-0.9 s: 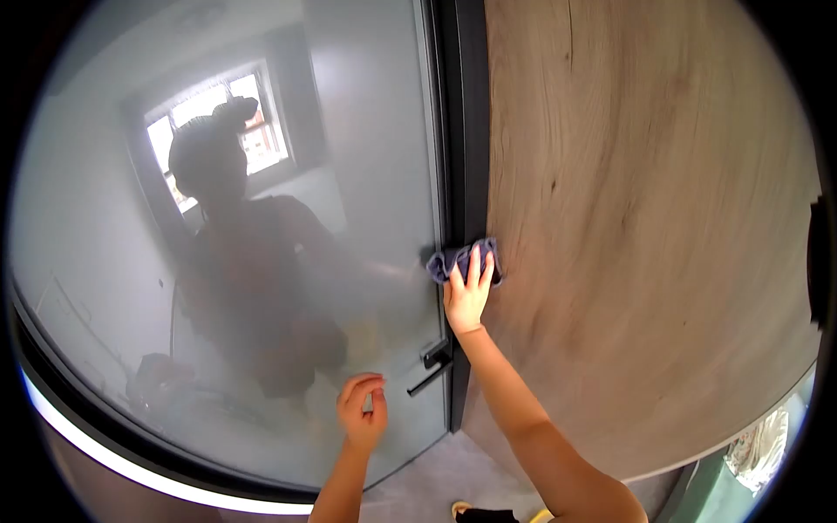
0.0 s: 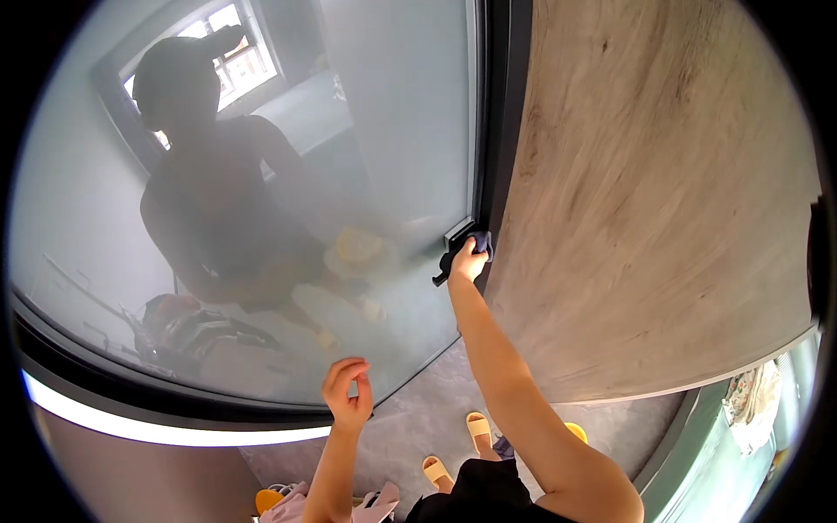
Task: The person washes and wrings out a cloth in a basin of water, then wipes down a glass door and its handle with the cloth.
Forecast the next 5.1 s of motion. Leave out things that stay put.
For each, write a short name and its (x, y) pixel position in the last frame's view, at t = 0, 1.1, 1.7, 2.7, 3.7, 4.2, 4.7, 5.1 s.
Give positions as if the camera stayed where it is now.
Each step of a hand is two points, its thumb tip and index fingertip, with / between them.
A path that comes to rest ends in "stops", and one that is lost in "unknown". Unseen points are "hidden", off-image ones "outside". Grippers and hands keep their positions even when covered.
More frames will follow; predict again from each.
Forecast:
dark blue-purple cloth: (466, 251) (464, 255) (499, 216) (457, 249) (490, 276) (454, 256) (457, 265) (449, 281)
left hand: (359, 371)/(366, 366) (353, 388)/(357, 381) (392, 364)/(398, 357) (406, 351)/(412, 345) (483, 272)/(479, 264) (467, 261)/(457, 256) (471, 257)/(449, 264) (460, 262)/(444, 274)
right hand: (471, 237)/(484, 248) (461, 244)/(471, 243) (482, 222)/(495, 209) (438, 273)/(447, 259) (503, 289)/(487, 277) (510, 292)/(500, 288) (493, 313)/(485, 310) (499, 319)/(491, 316)

